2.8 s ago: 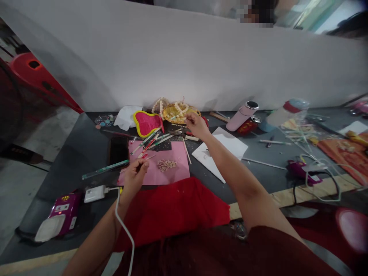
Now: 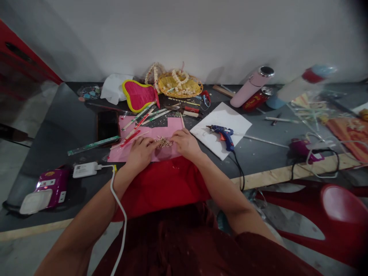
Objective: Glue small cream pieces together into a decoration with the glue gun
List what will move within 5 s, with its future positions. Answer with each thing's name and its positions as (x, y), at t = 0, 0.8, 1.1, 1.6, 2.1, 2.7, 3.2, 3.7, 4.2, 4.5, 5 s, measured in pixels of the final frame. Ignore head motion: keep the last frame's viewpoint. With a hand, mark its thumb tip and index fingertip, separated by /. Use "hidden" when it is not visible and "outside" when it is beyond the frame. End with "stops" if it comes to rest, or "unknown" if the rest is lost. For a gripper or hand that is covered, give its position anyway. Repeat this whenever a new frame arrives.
blue hot glue gun: (225, 133) (225, 133) (225, 133) (225, 133) (225, 133) (225, 133) (225, 133) (225, 133) (225, 133) (226, 134) (231, 127)
left hand: (151, 149)/(160, 143) (153, 144)/(156, 140) (153, 143)/(154, 142) (162, 148)/(161, 146) (151, 142)/(150, 142) (153, 143)/(154, 141) (156, 145)/(155, 143) (156, 146)/(157, 141) (155, 145)/(156, 141) (155, 145)/(156, 142) (154, 144)/(152, 142)
right hand: (177, 140)/(169, 141) (173, 143)/(169, 144) (174, 137)/(173, 138) (165, 145)/(160, 141) (176, 135)/(172, 134) (174, 136)/(169, 135) (166, 144)/(163, 144) (175, 139)/(171, 139) (195, 134)/(191, 129) (228, 142)/(231, 137) (232, 133)/(231, 138)

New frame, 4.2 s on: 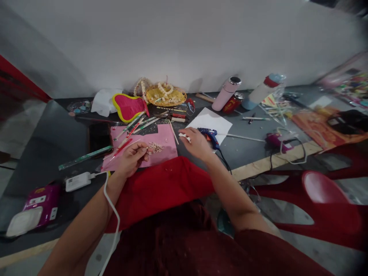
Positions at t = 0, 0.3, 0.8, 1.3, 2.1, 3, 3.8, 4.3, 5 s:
blue hot glue gun: (210, 134) (210, 135) (214, 128) (182, 129) (166, 141) (166, 142) (166, 141) (166, 141) (176, 135)
small cream piece decoration: (147, 148) (146, 148) (145, 147) (142, 145) (141, 143) stops
left hand: (147, 150)/(147, 147) (147, 150)/(147, 148) (146, 149)/(144, 148) (142, 147)/(142, 144) (143, 145)/(141, 143) (142, 146)/(142, 142) (142, 145)/(141, 143) (143, 145)/(141, 143) (141, 145)/(139, 142)
right hand: (183, 137)/(179, 133) (213, 142)/(216, 138) (215, 133)/(216, 138) (180, 140)/(178, 135) (168, 149)/(167, 146) (167, 151)/(166, 144) (167, 151)/(166, 143) (167, 151)/(166, 144) (176, 140)/(173, 137)

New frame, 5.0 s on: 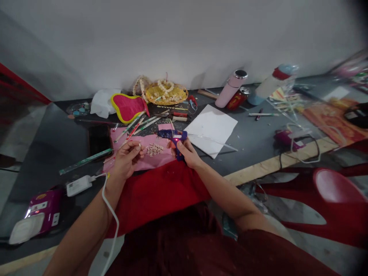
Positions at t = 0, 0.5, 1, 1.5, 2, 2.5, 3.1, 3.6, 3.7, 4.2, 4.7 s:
blue hot glue gun: (177, 137) (206, 136) (204, 140) (207, 142) (205, 137) (205, 137) (204, 141) (208, 133) (209, 130) (204, 131) (204, 131)
small cream piece decoration: (140, 145) (145, 148) (152, 148) (196, 135) (223, 143) (223, 144) (204, 142) (147, 148) (145, 147) (149, 150) (153, 149)
left hand: (141, 148)/(139, 144) (146, 150)/(143, 146) (153, 150)/(151, 146) (197, 138)/(196, 134) (221, 148)/(225, 147) (220, 148)/(225, 147) (203, 145)/(204, 142) (148, 151)/(146, 146) (146, 150)/(144, 146) (150, 152)/(149, 149) (153, 152)/(152, 148)
right hand: (177, 143)/(174, 138) (205, 134)/(201, 141) (209, 144)/(209, 150) (223, 141)/(220, 139) (223, 141)/(220, 141) (221, 140)/(217, 140) (214, 146)/(216, 143) (208, 141)/(212, 135) (210, 136)/(214, 131) (165, 148)/(163, 148) (158, 148)/(158, 148)

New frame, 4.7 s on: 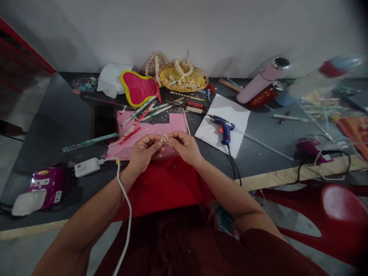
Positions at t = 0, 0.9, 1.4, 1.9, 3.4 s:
right hand: (169, 140)/(168, 139) (166, 142)/(165, 144) (166, 142)/(165, 144) (166, 142)/(165, 144) (224, 132)/(229, 140)

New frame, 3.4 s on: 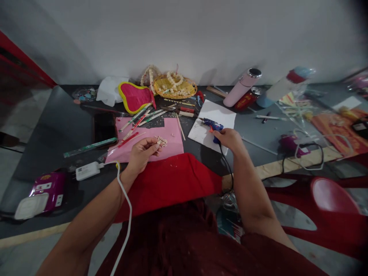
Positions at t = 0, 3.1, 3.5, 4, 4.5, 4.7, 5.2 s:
blue hot glue gun: (216, 127) hidden hidden hidden hidden (197, 124) (210, 128)
small cream piece decoration: (159, 143) (151, 138) stops
left hand: (159, 146)/(158, 142) (151, 140)/(150, 137) stops

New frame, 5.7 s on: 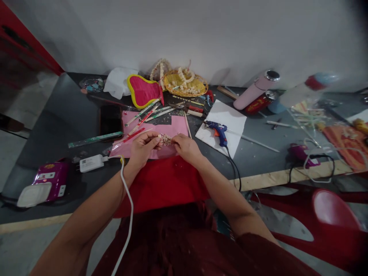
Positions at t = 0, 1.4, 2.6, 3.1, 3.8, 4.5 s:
small cream piece decoration: (160, 136) (167, 144) stops
left hand: (160, 138)/(159, 135) (168, 147)/(168, 143) (168, 147)/(167, 143) stops

